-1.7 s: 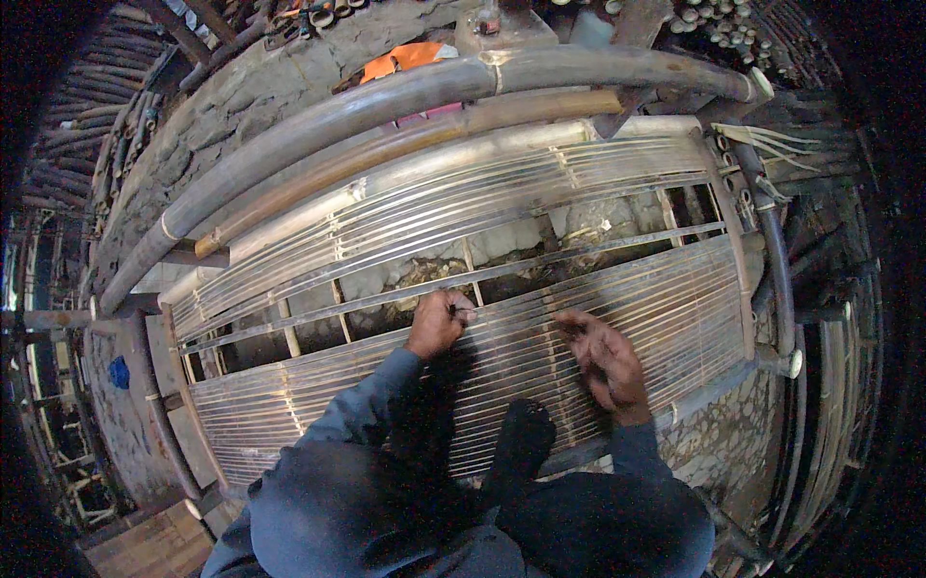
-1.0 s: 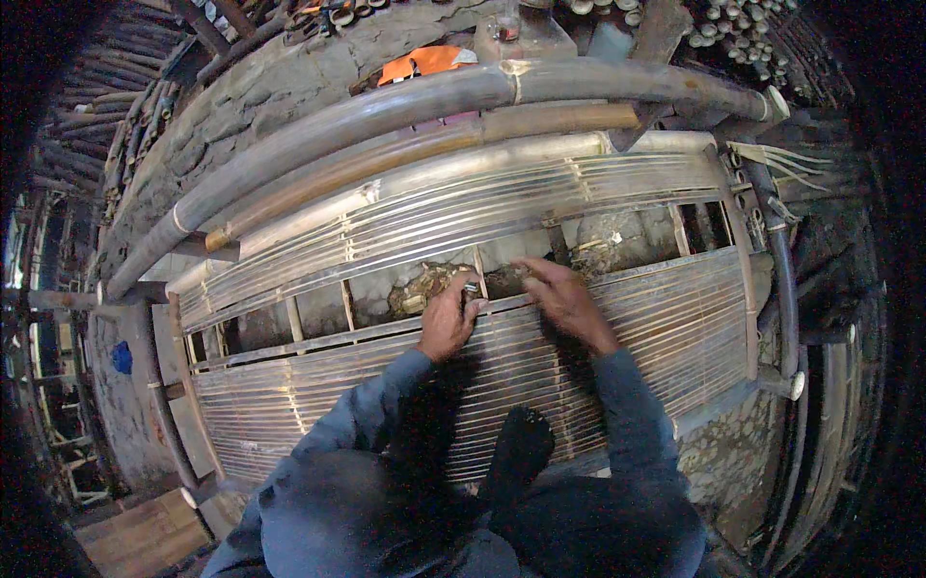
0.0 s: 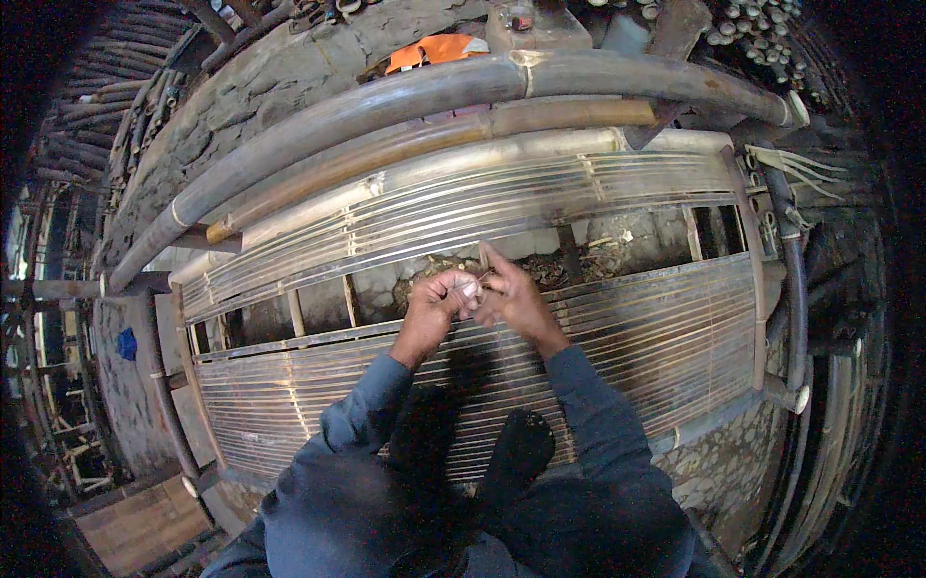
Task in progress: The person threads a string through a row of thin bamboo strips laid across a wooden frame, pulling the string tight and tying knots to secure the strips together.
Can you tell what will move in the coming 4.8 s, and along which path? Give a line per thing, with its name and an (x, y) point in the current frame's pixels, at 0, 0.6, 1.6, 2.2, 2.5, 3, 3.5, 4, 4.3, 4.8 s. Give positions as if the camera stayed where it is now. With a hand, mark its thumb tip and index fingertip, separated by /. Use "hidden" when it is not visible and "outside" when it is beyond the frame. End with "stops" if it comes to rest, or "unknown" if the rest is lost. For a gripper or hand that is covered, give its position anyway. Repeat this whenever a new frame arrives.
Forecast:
long thin bamboo strip: (492, 306) (492, 306) (492, 306) (492, 306) (492, 306) (492, 306) (369, 322) (360, 311) stops
thin brown string: (477, 290) (349, 378) (350, 358) (361, 356) (389, 396) (400, 388) (380, 335) (361, 314) (364, 320) (376, 324)
left hand: (475, 283)/(481, 287) (361, 372)/(351, 374) (359, 367)/(358, 363) (354, 392)/(338, 376) (372, 393)/(388, 371) (414, 415)/(419, 418) (347, 329)/(337, 321) (349, 320)/(345, 325) (347, 325)/(345, 319) (379, 327)/(381, 326)
right hand: (489, 294)/(487, 257) (722, 354)/(728, 343) (405, 376)/(398, 369) (375, 365)/(370, 359) (403, 423)/(387, 415) (388, 369)/(389, 373) (399, 332)/(398, 341) (382, 328)/(380, 325) (387, 322)/(390, 319) (380, 325)/(386, 328)

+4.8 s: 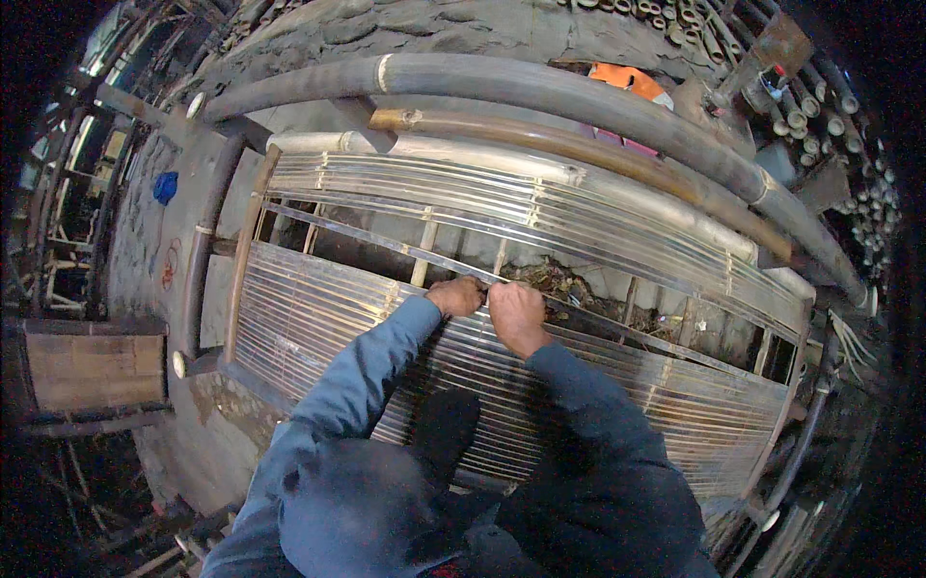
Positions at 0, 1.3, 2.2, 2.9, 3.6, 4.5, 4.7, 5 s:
thin brown string: (485, 295) (481, 287) (478, 302) (467, 299) (466, 298) (523, 347) (519, 330) (470, 322)
left hand: (483, 299)/(479, 298) (447, 267)/(452, 269) (454, 318)/(455, 315) (449, 279)/(447, 278) (460, 290)/(460, 298) (513, 352)/(506, 354) (518, 337)/(505, 352) (450, 287)/(443, 290)
right hand: (498, 300)/(500, 305) (513, 292)/(515, 285) (491, 305)/(492, 303) (498, 296)/(498, 285) (480, 307)/(472, 267) (532, 339)/(529, 341) (523, 322)/(522, 295) (505, 380)/(498, 379)

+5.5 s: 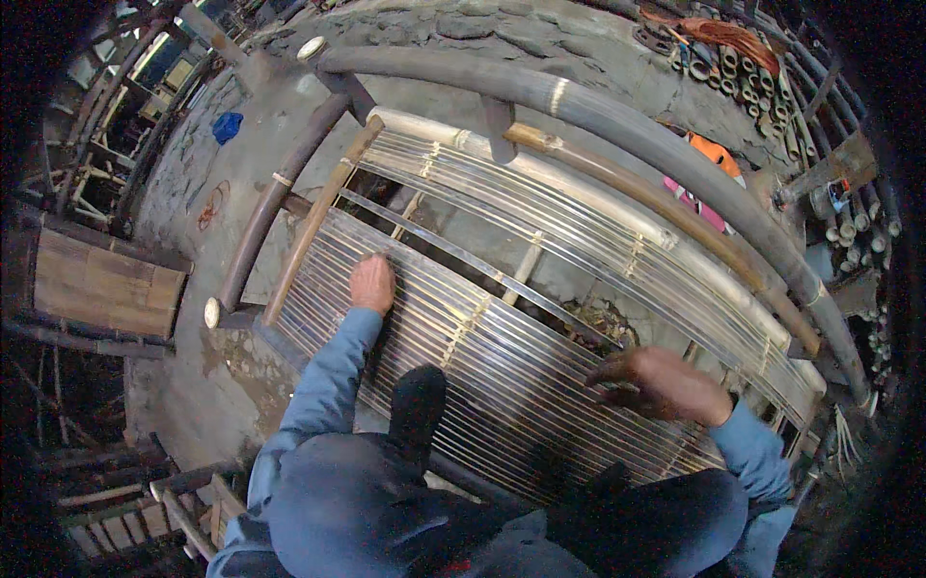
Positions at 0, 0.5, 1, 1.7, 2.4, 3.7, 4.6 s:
thin brown string: (385, 260) (408, 284) (388, 322) (408, 282) (377, 273) (384, 310) (403, 244)
left hand: (386, 272)/(378, 270) (383, 292)/(385, 297) (388, 351)/(389, 338) (400, 274)/(401, 267) (315, 287)/(328, 309) (377, 274)/(387, 274) (388, 232)/(387, 227)
right hand: (613, 396)/(601, 376) (430, 278)/(443, 279) (392, 267)/(404, 264) (424, 281)/(416, 286) (444, 259)/(447, 272) (388, 337)/(388, 336) (428, 241)/(425, 245)

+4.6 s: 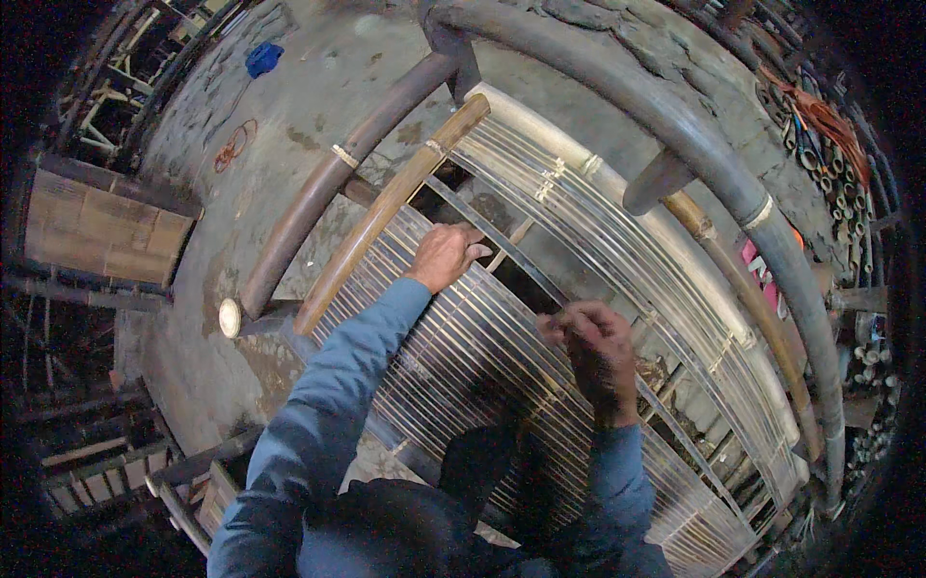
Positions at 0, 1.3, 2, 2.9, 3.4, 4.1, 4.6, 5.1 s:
thin brown string: (514, 286) (486, 258) (492, 330) (590, 354) (493, 388) (488, 300) (519, 256) (504, 249)
left hand: (481, 250)/(479, 239) (473, 246)/(475, 250) (485, 301)/(490, 266) (544, 349)/(524, 344) (513, 434)/(490, 446) (483, 255)/(478, 245) (493, 246)/(504, 236) (488, 227)/(492, 226)
right hand: (572, 321)/(563, 320) (520, 268)/(528, 249) (515, 367)/(513, 350) (635, 374)/(632, 366) (504, 310)/(493, 313) (490, 334)/(479, 332) (538, 265)/(544, 256) (517, 262)/(524, 249)

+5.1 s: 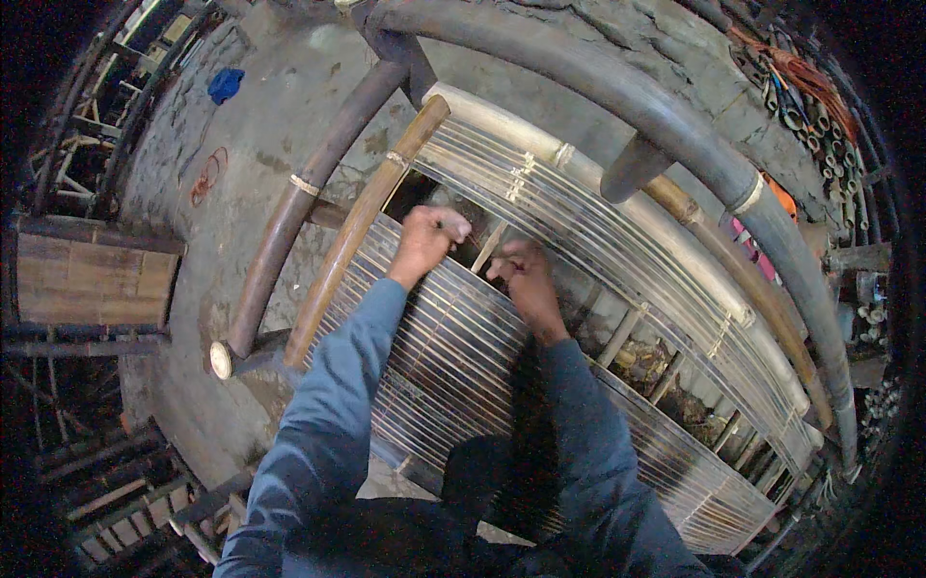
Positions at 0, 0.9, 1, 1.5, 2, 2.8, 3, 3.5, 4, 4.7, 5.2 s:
thin brown string: (480, 253) (466, 347) (465, 373) (437, 374) (431, 396) (344, 62) (373, 45) (337, 88) (405, 110) (475, 202) (517, 188)
left hand: (461, 233)/(465, 231) (463, 297)/(478, 305) (477, 292)/(495, 295) (405, 343)/(416, 344) (395, 454)/(400, 454) (345, 54)/(341, 57) (375, 39)/(369, 45) (315, 79)/(321, 78) (383, 212)/(388, 212) (436, 292)/(434, 272) (517, 182)/(512, 197)
right hand: (496, 265)/(502, 250) (474, 409)/(470, 389) (468, 426)/(461, 415) (471, 429)/(466, 410) (476, 334)/(465, 332) (541, 364)/(549, 360) (548, 381)/(553, 373) (531, 375)/(532, 366) (507, 358)/(505, 345) (488, 247)/(467, 249) (558, 281)/(587, 231)

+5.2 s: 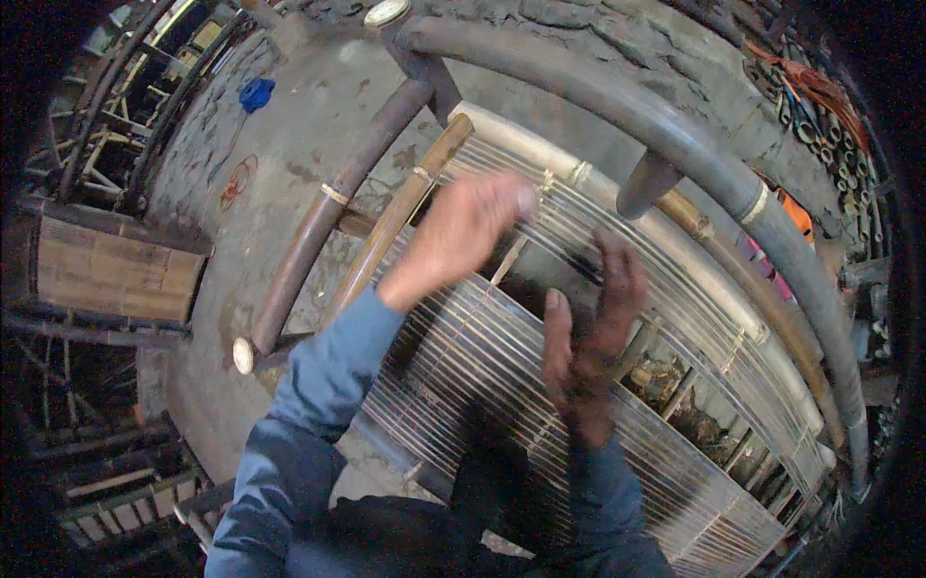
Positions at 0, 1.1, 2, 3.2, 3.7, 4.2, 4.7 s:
thin brown string: (525, 202) (454, 372) (467, 387) (535, 309) (407, 398) (435, 397) (446, 390)
left hand: (525, 197)/(522, 211) (269, 363)/(268, 366) (454, 381)/(450, 388) (358, 275)/(366, 296) (386, 393)/(393, 407) (410, 402)/(414, 386) (428, 358)/(446, 359)
right hand: (562, 289)/(588, 241) (634, 373)/(633, 367) (483, 397)/(491, 394) (688, 329)/(681, 334) (610, 336)/(557, 314) (484, 403)/(471, 394) (477, 411)/(467, 404)

